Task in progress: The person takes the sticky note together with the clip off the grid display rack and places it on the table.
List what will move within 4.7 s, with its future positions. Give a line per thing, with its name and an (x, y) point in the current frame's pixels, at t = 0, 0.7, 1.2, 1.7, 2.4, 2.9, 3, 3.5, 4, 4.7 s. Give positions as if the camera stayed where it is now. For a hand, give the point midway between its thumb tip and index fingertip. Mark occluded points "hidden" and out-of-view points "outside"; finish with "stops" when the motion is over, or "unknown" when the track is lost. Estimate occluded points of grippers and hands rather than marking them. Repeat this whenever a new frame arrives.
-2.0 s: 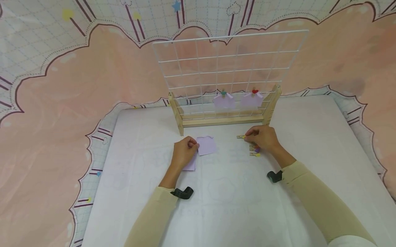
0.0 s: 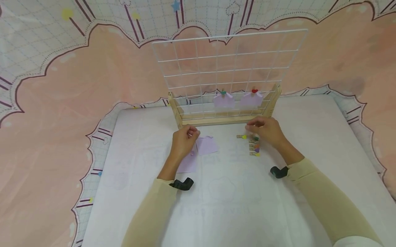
left hand: (194, 132) (200, 120) (204, 113) (207, 106) (211, 101) (212, 101) (212, 101) (211, 100) (211, 100) (208, 105)
right hand: (242, 126) (233, 110) (225, 100) (221, 94) (217, 92) (217, 91) (217, 91) (217, 92) (219, 92) (221, 92)

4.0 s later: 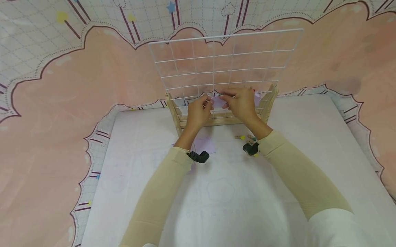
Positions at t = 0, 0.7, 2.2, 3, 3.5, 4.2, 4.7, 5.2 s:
purple sticky note: (219, 103) (219, 106) (207, 113) (199, 122) (198, 128) (200, 138) (203, 143) (205, 148)
wooden clip with green decoration: (222, 94) (223, 95) (232, 106) (239, 114) (242, 120) (244, 131) (243, 139) (242, 142)
left hand: (208, 101) (205, 106) (193, 113) (185, 119) (183, 123) (186, 132) (189, 139) (191, 143)
right hand: (216, 93) (218, 93) (229, 107) (236, 114) (239, 120) (243, 132) (242, 139) (242, 142)

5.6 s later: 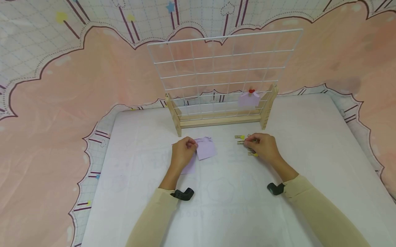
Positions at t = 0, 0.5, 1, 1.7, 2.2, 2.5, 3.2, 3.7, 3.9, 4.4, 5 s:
left hand: (192, 144) (192, 145) (191, 144) (191, 144) (189, 143) (189, 140) (198, 128) (207, 121) (212, 117) (223, 108) (233, 101)
right hand: (241, 143) (240, 142) (239, 142) (239, 142) (241, 140) (243, 139) (246, 128) (248, 117) (248, 112) (248, 99) (246, 89)

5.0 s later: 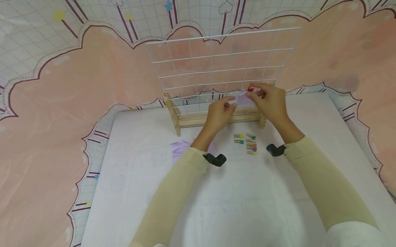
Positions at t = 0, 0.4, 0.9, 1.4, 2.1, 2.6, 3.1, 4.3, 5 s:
purple sticky note: (244, 100) (244, 100) (246, 100) (246, 100) (246, 102) (243, 107) (237, 108) (212, 119) (203, 132)
wooden clip with red decoration: (250, 89) (250, 89) (250, 89) (250, 90) (249, 90) (249, 90) (251, 92) (250, 112) (250, 127)
left hand: (232, 100) (234, 99) (235, 98) (235, 99) (232, 101) (228, 106) (222, 107) (198, 118) (188, 131)
right hand: (244, 88) (243, 87) (244, 87) (243, 89) (243, 89) (244, 88) (245, 92) (247, 111) (247, 128)

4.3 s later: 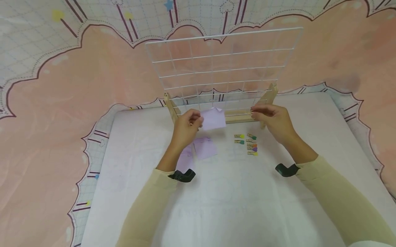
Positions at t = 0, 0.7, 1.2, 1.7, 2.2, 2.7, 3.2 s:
purple sticky note: (213, 119) (203, 133) (200, 141) (203, 149) (204, 152) stops
wooden clip with red decoration: (251, 112) (251, 128) (251, 135) (247, 143) (245, 147) (242, 148) (241, 148)
left hand: (198, 118) (188, 131) (185, 139) (189, 146) (190, 150) stops
right hand: (247, 111) (248, 128) (248, 137) (245, 144) (244, 149) (242, 149) (241, 148)

